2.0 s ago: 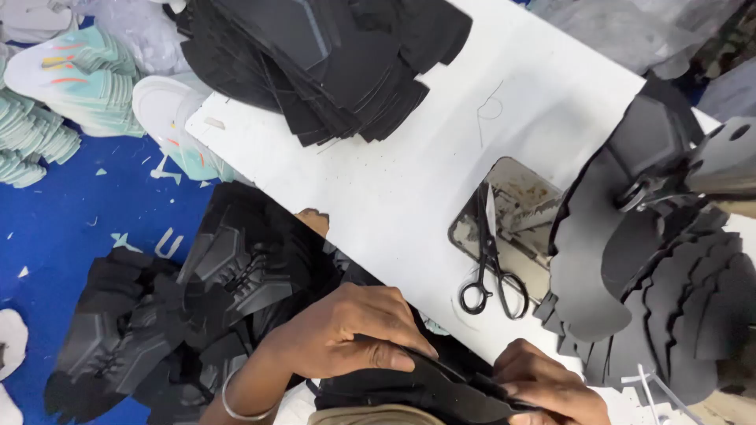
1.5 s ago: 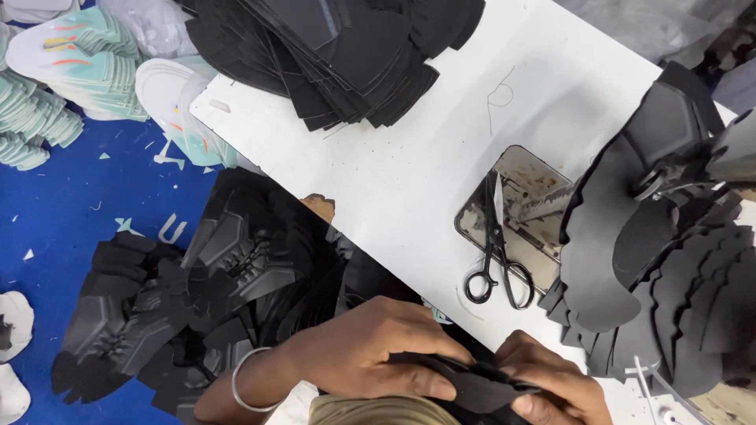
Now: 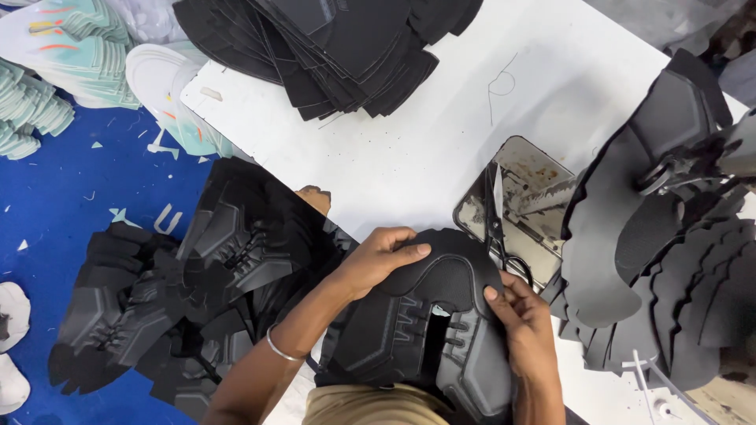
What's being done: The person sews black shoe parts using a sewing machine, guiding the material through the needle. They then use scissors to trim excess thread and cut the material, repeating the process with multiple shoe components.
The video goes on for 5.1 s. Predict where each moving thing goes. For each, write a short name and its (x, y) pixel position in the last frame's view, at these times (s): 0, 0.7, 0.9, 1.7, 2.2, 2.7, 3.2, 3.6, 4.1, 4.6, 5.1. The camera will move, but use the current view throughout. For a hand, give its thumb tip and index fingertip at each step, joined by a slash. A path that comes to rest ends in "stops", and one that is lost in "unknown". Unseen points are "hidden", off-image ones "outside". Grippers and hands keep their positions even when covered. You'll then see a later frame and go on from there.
black shoe upper with stitched toe cap: (435, 325) (434, 332) (442, 335) (505, 349) (395, 317) (403, 310) (432, 312) (435, 329) (438, 343) (432, 313) (427, 311)
left hand: (427, 249)/(420, 260) (410, 281)/(423, 249) (405, 296)/(430, 267) (458, 420)/(484, 348) (335, 249)/(343, 225) (336, 264)/(343, 256) (383, 265)/(384, 263) (391, 283)/(384, 285) (383, 308)/(394, 291) (391, 255)/(407, 235) (391, 248)/(405, 231)
right hand: (488, 290)/(484, 273) (493, 294)/(489, 272) (505, 294)/(500, 273) (547, 306)/(527, 284) (457, 371)/(466, 336) (486, 356)/(493, 315) (503, 358)/(503, 321) (508, 344)/(508, 313) (506, 354)/(505, 336) (508, 318)/(496, 294) (505, 316)/(498, 294)

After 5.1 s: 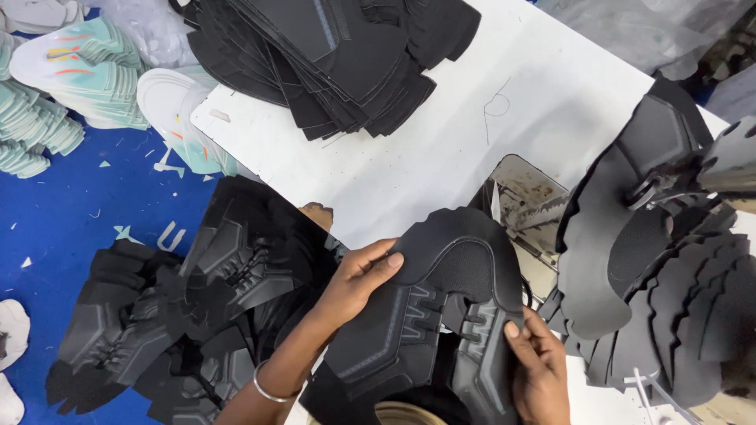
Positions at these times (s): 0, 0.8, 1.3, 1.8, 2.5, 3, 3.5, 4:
black shoe upper with stitched toe cap: (435, 321) (443, 329) (447, 359) (382, 73) hidden hidden hidden hidden
black shoe upper with gray scalloped toe cap: (638, 198) (638, 198) (638, 198) (638, 198) (627, 214) (628, 212) (626, 210) (642, 212)
left hand: (400, 259)/(412, 243) (419, 272)/(393, 282) (450, 357)/(448, 321) (365, 69)/outside (587, 219)/(597, 199) (587, 214)/(601, 192) (599, 194)/(608, 175) (602, 202)/(608, 180)
right hand: (511, 327)/(505, 305) (511, 341)/(512, 312) (464, 374)/(483, 332) (636, 338)/(713, 300) (674, 307)/(614, 251) (660, 325)/(621, 261) (676, 313)/(626, 234) (671, 313)/(627, 239)

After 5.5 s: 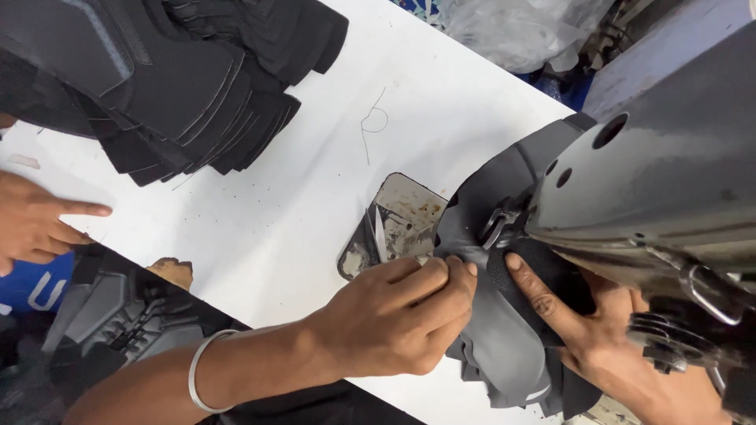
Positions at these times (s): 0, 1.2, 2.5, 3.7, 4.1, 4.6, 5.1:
black shoe upper with gray scalloped toe cap: (520, 248) (514, 256) (521, 258) (521, 266) (520, 273) (526, 276) (527, 277)
left hand: (458, 288)/(459, 277) (455, 287)/(453, 280) (446, 291)/(446, 284) (452, 283)/(448, 273) (445, 282)/(455, 266) (443, 298)/(449, 282) (439, 278)/(447, 265)
right hand: (573, 326)/(524, 275) (553, 344)/(522, 269) (525, 362)/(523, 268) (494, 370)/(512, 271) (479, 361)/(515, 281) (473, 363)/(517, 275) (454, 360)/(514, 271)

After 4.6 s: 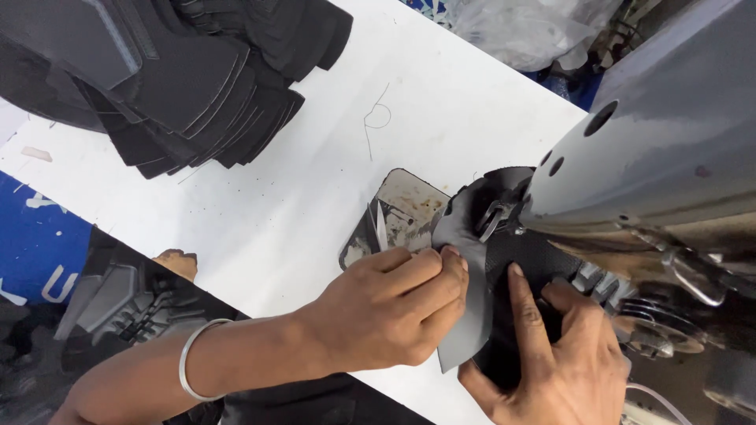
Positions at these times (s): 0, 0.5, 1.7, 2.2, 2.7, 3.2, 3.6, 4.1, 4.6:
black shoe upper with gray scalloped toe cap: (529, 272) (530, 272) (516, 308) (510, 311) (506, 304) (504, 301) (500, 294) (498, 279) (513, 270)
left hand: (444, 290)/(451, 274) (442, 270)/(450, 257) (413, 265)/(444, 245) (431, 259)/(432, 213) (427, 260)/(422, 231) (427, 264)/(440, 229) (420, 258)/(435, 238) (427, 246)/(440, 225) (436, 232)/(454, 215)
right hand: (475, 358)/(521, 271) (455, 355)/(518, 268) (415, 350)/(512, 274) (459, 355)/(504, 318) (455, 348)/(493, 317) (456, 345)/(495, 313) (454, 340)/(494, 308) (454, 324)/(486, 293) (452, 336)/(492, 290)

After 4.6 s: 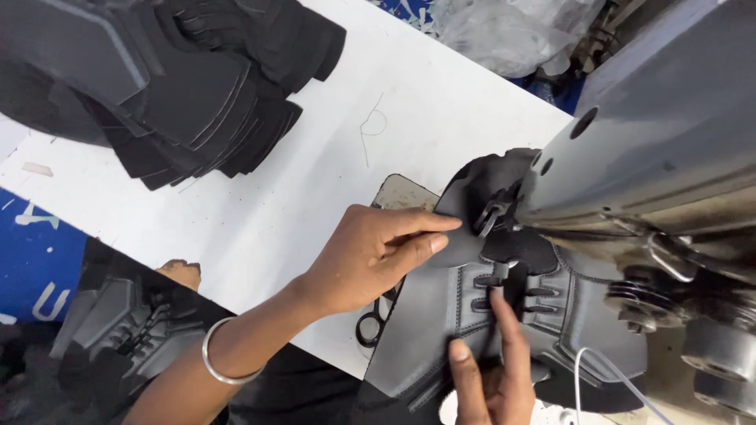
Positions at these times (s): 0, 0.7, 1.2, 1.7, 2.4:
black shoe upper with gray scalloped toe cap: (514, 276) (507, 271) (512, 267) (516, 246) (509, 228)
left hand: (441, 244)/(457, 227) (441, 247)/(455, 222) (451, 240)/(461, 212) (457, 243)/(461, 217) (453, 223)/(464, 185)
right hand: (459, 342)/(494, 296) (472, 311)/(488, 286) (482, 302)/(495, 279) (517, 284)/(520, 258) (532, 248)/(555, 238)

